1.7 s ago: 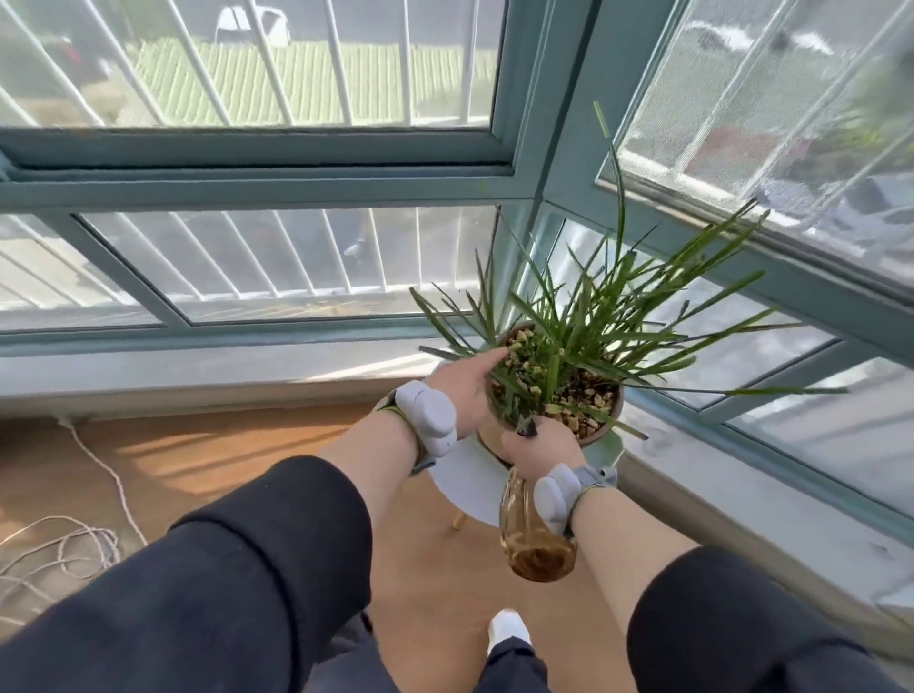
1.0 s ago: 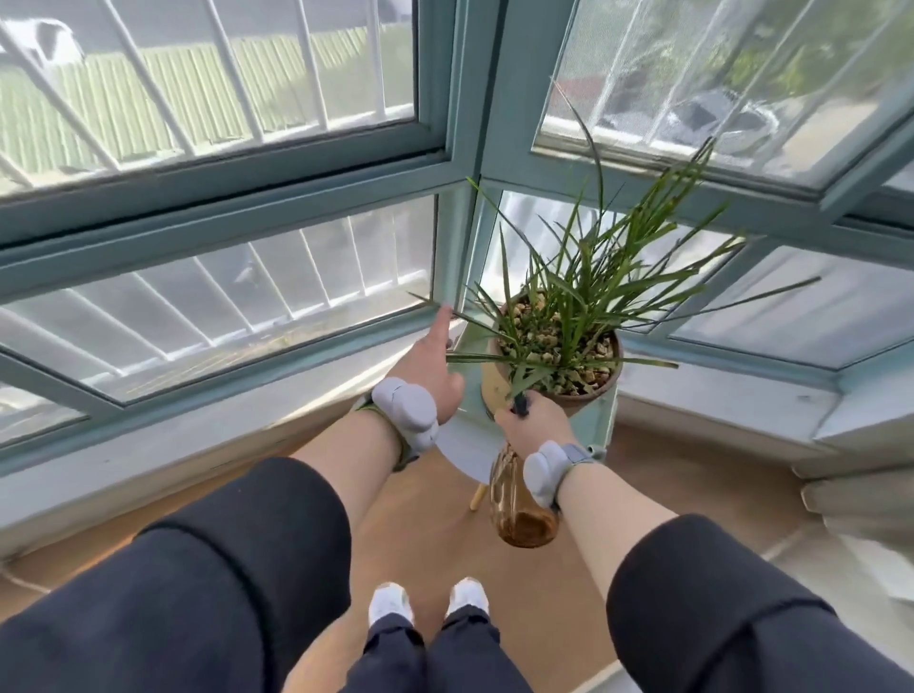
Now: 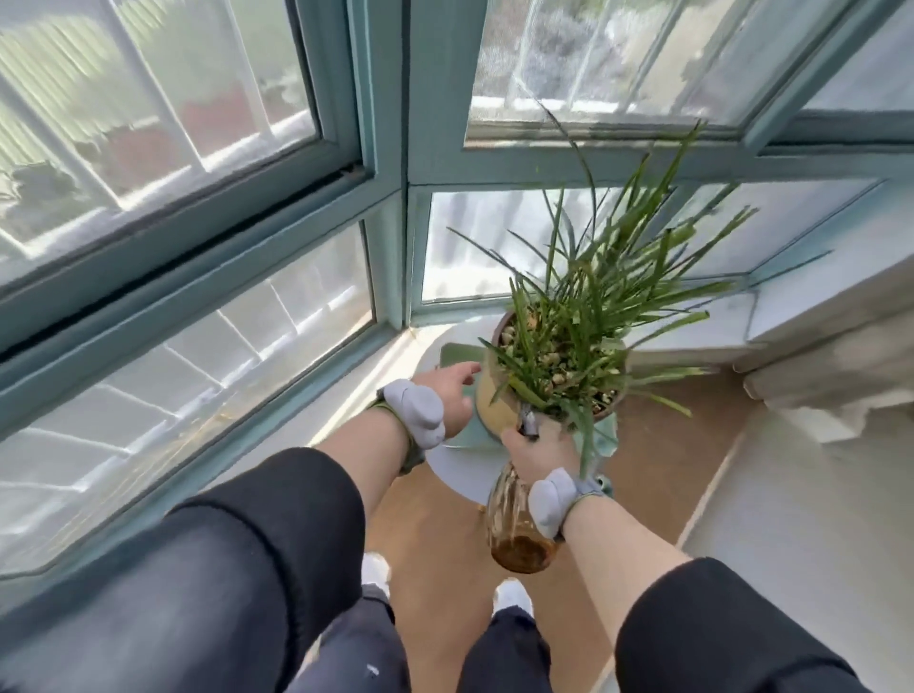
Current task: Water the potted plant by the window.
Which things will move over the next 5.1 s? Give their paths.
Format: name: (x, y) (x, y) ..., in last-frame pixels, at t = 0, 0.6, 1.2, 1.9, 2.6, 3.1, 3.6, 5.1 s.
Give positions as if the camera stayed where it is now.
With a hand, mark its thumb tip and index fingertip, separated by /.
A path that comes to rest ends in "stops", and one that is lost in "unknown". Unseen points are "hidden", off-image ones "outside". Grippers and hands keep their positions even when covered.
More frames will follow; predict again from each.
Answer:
amber spray bottle: (520, 517) (467, 507) (439, 457) (428, 450) (473, 497) (477, 497) (555, 547) (656, 518)
left hand: (467, 394)/(478, 359) (471, 383)/(497, 355) (435, 393)/(455, 370) (433, 413)/(453, 403) (460, 443)/(477, 433) (464, 445)/(480, 438) (504, 461)/(525, 439) (588, 468)/(599, 424)
right hand: (507, 429)/(522, 451) (478, 427)/(479, 433) (475, 398)/(472, 396) (464, 368)/(477, 383) (502, 425)/(510, 438) (502, 420)/(514, 437) (548, 460)/(554, 465) (621, 440)/(643, 445)

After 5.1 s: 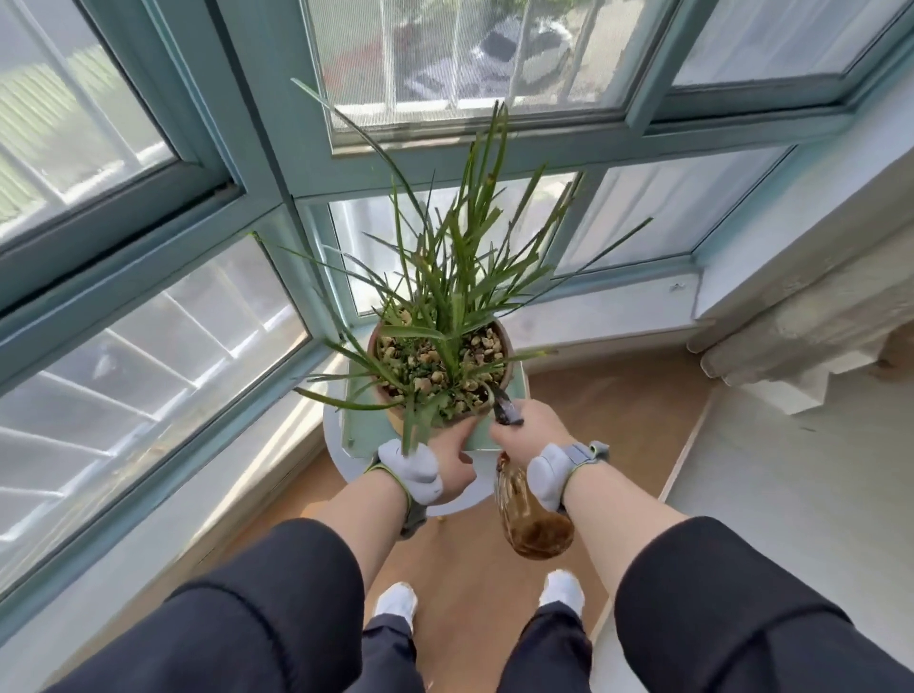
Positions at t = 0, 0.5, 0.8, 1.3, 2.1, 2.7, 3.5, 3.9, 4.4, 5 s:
amber spray bottle: (530, 504) (600, 453) (603, 430) (615, 392) (613, 368) (617, 333) (583, 274) (578, 271) (572, 280) (551, 277)
left hand: (464, 462)/(480, 415) (530, 437)/(500, 379) (526, 420)/(488, 377) (525, 394)/(503, 380) (545, 405)/(491, 390) (546, 366)/(513, 346) (537, 295)/(494, 286) (524, 288)/(477, 287) stops
right hand: (496, 429)/(512, 432) (537, 403)/(549, 403) (536, 388)/(552, 385) (543, 370)/(557, 363) (541, 363)/(558, 349) (551, 335)/(563, 324) (536, 283)/(529, 281) (528, 286)/(528, 282) (518, 294)/(528, 282) (497, 288)/(507, 284)

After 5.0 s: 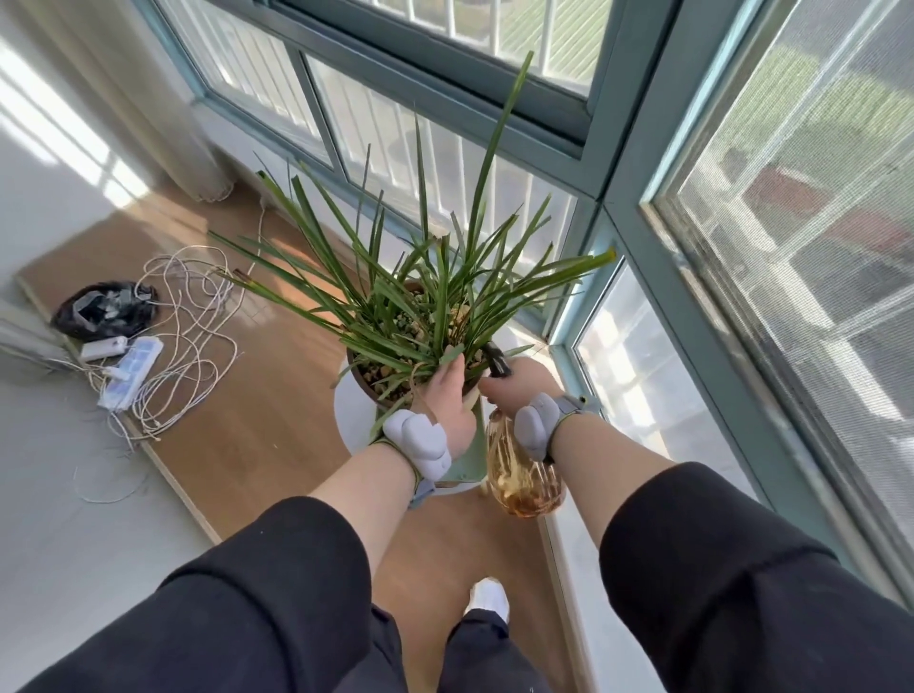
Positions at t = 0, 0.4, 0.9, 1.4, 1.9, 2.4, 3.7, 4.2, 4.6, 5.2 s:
amber spray bottle: (520, 466) (524, 473) (506, 508) (446, 522) (396, 505) (379, 485) (342, 464) (320, 487) (312, 488) (349, 505)
left hand: (465, 395)/(458, 347) (463, 395)/(458, 347) (453, 420)/(464, 372) (370, 434)/(384, 393) (348, 421)/(366, 387) (357, 422)/(377, 390) (353, 484)/(353, 425) (336, 512)/(339, 448) (328, 508)/(321, 445) (364, 532)/(359, 464)
right hand: (487, 384)/(494, 398) (488, 393)/(497, 405) (471, 422)/(486, 436) (412, 428)/(425, 443) (394, 412)/(404, 423) (399, 396)/(399, 411) (368, 389)/(369, 402) (340, 411)/(342, 417) (327, 408)/(332, 416) (374, 423)/(382, 435)

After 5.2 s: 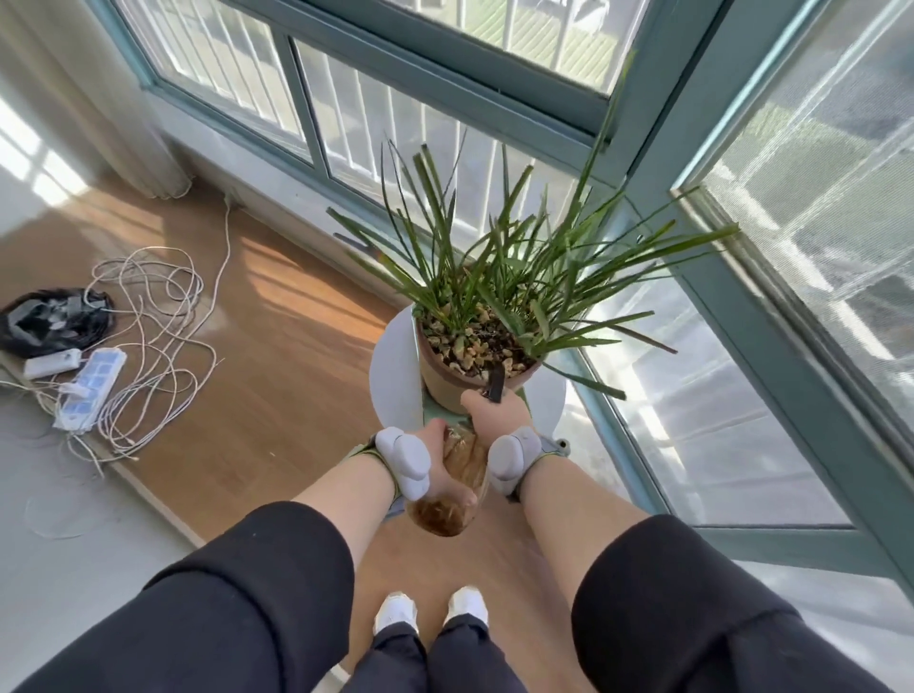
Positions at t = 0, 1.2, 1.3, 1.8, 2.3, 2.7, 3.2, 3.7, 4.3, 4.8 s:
amber spray bottle: (456, 476) (350, 406) (346, 400) (352, 375) (347, 379) (348, 393) (389, 424) (416, 442) (461, 454) (458, 444)
left hand: (482, 497)/(450, 439) (354, 427)/(364, 375) (351, 420)/(362, 369) (353, 395)/(371, 347) (345, 396)/(365, 351) (345, 411)/(368, 362) (391, 445)/(412, 396) (420, 470)/(431, 405) (459, 355)/(488, 316) (441, 348)/(448, 326)
right hand: (466, 397)/(483, 406) (375, 342)/(386, 351) (375, 340)/(384, 348) (383, 321)/(398, 334) (384, 326)/(392, 333) (384, 339)/(397, 345) (425, 364)/(438, 382) (451, 381)/(461, 386) (466, 376)/(480, 382) (462, 358)/(474, 368)

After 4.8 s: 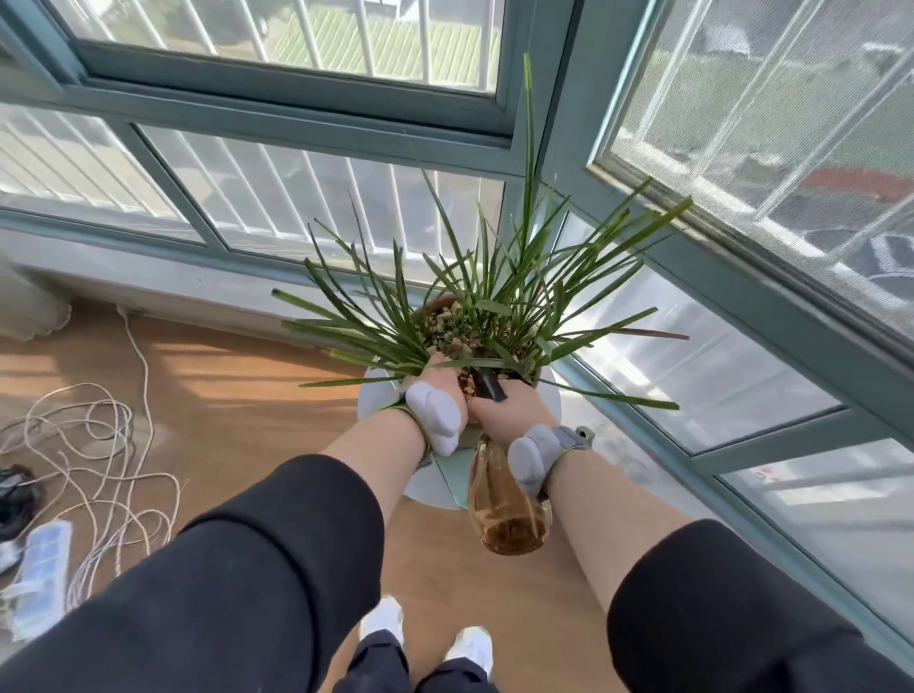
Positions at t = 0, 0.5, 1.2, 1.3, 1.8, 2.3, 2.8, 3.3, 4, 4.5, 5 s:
amber spray bottle: (506, 496) (498, 474) (503, 487) (505, 488) (509, 511) (502, 532) (416, 529) (367, 489) (361, 475) (367, 459) (363, 487)
left hand: (446, 404)/(441, 377) (452, 400)/(445, 352) (453, 397)/(448, 353) (457, 398)/(451, 355) (455, 406)/(453, 357) (446, 428)/(463, 391) (375, 402)/(403, 360) (361, 374)/(397, 330) (348, 384)/(385, 343) (353, 386)/(382, 350) (352, 383)/(391, 335)
right hand: (472, 406)/(490, 413) (468, 388)/(485, 393) (480, 397)/(493, 407) (487, 395)/(502, 407) (480, 419)/(496, 426) (489, 434)/(502, 443) (399, 435)/(413, 438) (370, 389)/(389, 404) (383, 390)/(386, 396) (389, 379)/(392, 382) (384, 393)/(389, 403)

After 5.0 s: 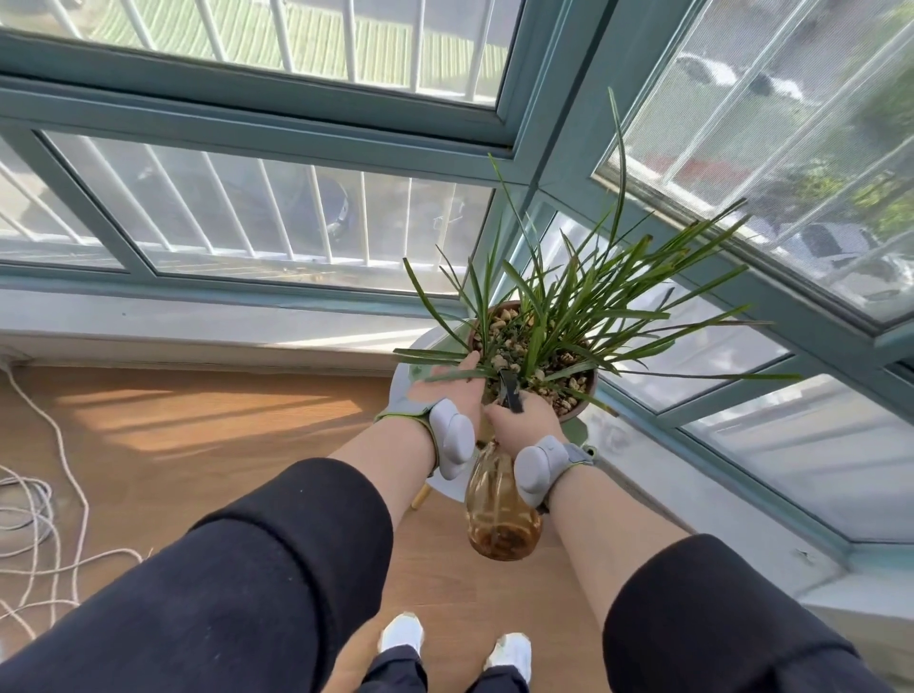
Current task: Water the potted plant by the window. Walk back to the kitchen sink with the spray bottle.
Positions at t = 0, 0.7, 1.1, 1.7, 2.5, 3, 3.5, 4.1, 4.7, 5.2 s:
amber spray bottle: (501, 502) (566, 555) (610, 553) (678, 560) outside outside hidden hidden hidden hidden
left hand: (466, 405)/(486, 352) (501, 468)/(520, 402) (525, 491)/(544, 421) (638, 494)/(637, 471) outside outside unknown
right hand: (491, 409)/(509, 417) (546, 466)/(553, 471) (591, 462)/(606, 470) (668, 478)/(666, 459) outside outside unknown

